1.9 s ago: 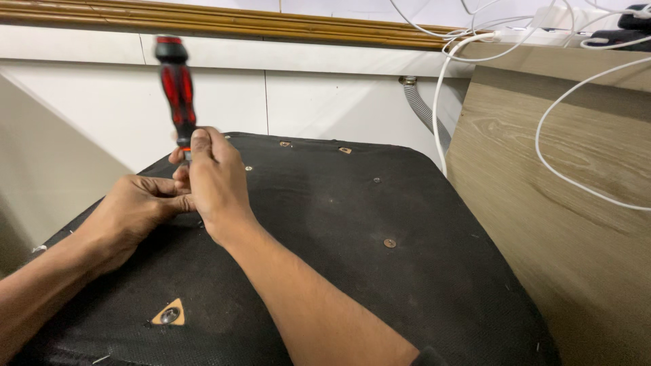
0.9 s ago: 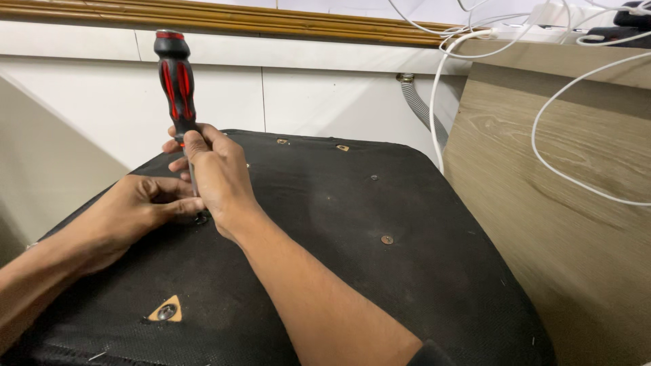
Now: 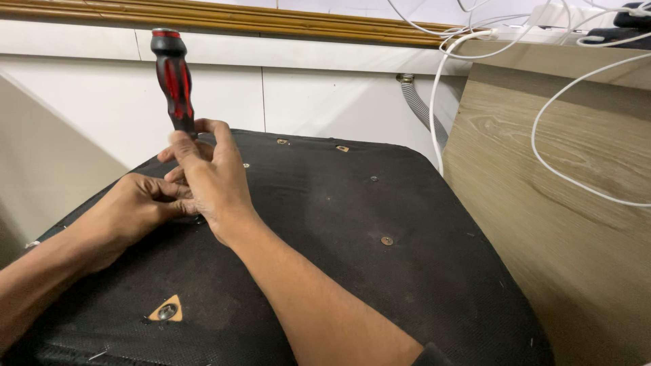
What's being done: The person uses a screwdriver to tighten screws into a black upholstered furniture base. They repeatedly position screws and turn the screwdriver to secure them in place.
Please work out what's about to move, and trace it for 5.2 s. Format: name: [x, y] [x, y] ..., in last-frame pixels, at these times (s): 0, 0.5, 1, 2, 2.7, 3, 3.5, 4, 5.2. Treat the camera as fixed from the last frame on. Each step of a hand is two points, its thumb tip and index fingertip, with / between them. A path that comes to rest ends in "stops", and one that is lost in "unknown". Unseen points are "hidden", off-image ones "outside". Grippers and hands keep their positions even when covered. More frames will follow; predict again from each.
red and black screwdriver: [182, 118] [197, 120] [195, 122] [190, 119] [188, 117] [186, 116] [188, 116] [183, 115] [174, 114]
right hand: [178, 136]/[182, 132] [191, 136]/[178, 133] [181, 144]/[190, 139] [183, 170]/[180, 163] [180, 166]/[183, 160] [184, 170]/[183, 161] [192, 171]/[184, 162] [184, 169]/[188, 160] [184, 168]/[188, 158]

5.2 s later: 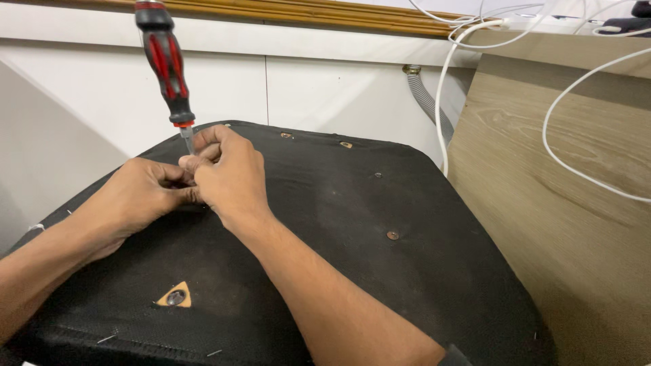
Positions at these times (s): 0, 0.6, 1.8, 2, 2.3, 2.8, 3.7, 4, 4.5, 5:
red and black screwdriver: [178, 102] [187, 101] [205, 99] [202, 98] [211, 99] [203, 101] [211, 100] [196, 97] [184, 96] [198, 96]
left hand: [202, 194]/[199, 204] [206, 188]/[207, 197] [212, 193]/[213, 197] [202, 196]/[202, 202] [214, 197]/[215, 199] [203, 186]/[208, 194] stops
right hand: [188, 158]/[192, 148] [193, 162]/[197, 154] [199, 150]/[191, 143] [193, 154]/[195, 147] [203, 152]/[191, 140] [202, 155]/[188, 141] [202, 153]/[200, 146] [191, 154]/[190, 158] [191, 159]/[190, 160] [190, 146]/[190, 148]

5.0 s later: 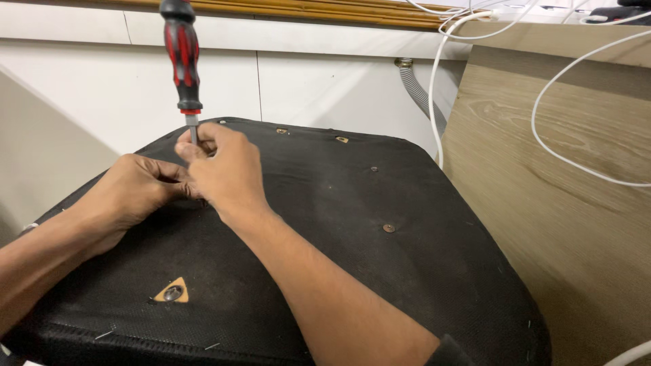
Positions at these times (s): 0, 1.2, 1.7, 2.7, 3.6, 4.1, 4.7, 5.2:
right hand: [180, 144]/[180, 146] [189, 152]/[193, 147] [184, 146]/[184, 147] [193, 147]/[182, 145] [187, 144]/[192, 135] [180, 137]/[179, 137] [178, 135]/[181, 144] [189, 136]/[176, 142]

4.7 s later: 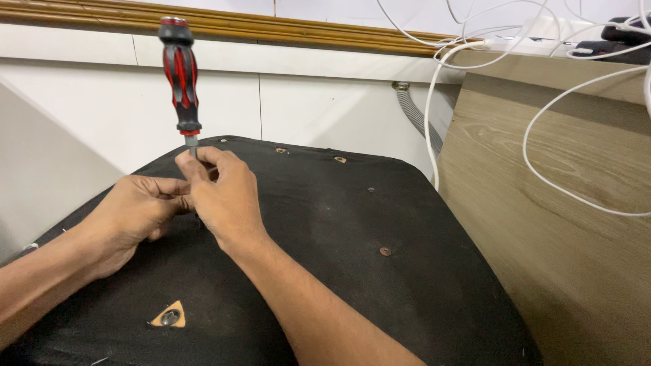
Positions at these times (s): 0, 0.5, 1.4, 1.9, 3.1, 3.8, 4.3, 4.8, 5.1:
red and black screwdriver: [187, 113] [191, 113] [194, 113] [209, 116] [173, 175] [182, 179] [207, 192] [195, 191] [195, 191]
black screw with washer: [200, 220] [201, 220] [201, 220] [201, 220] [207, 236] stops
black screw with washer: hidden hidden hidden hidden hidden hidden [145, 178] [195, 189] [195, 196]
left hand: [198, 197]/[205, 204] [194, 199]/[205, 204] [197, 201]/[201, 205] [201, 201]/[203, 204] [161, 181]/[165, 186] [156, 205]/[183, 177] [146, 181]/[129, 158] [193, 180]/[194, 156] [179, 191]/[186, 177]
right hand: [182, 154]/[184, 162] [193, 155]/[180, 161] [189, 160]/[194, 157] [194, 162]/[191, 170] [202, 193]/[195, 205] [193, 206]/[203, 218] [235, 199]/[236, 203] [193, 199]/[206, 186] [201, 213]/[194, 192]

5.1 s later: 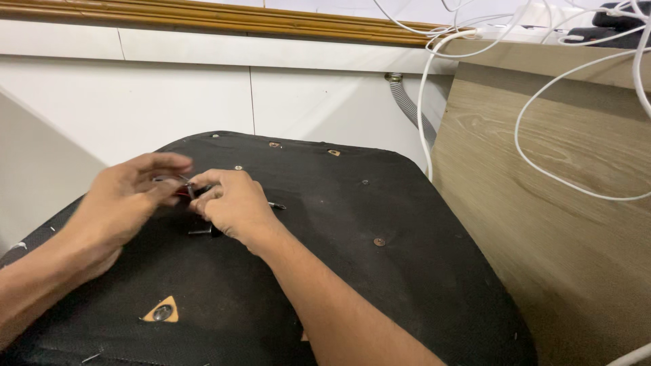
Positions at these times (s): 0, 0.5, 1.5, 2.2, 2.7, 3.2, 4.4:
left hand: [174, 187]/[181, 172] [176, 217]/[185, 217] [196, 217]/[191, 215] [188, 214]/[193, 216] [190, 210]/[195, 211] [195, 210]/[196, 207] [188, 217]/[195, 199]
right hand: [197, 208]/[190, 187] [189, 212]/[192, 207] [180, 205]/[195, 204] [178, 205]/[201, 207] [170, 205]/[197, 200] [167, 205]/[193, 203] [165, 205]/[188, 203]

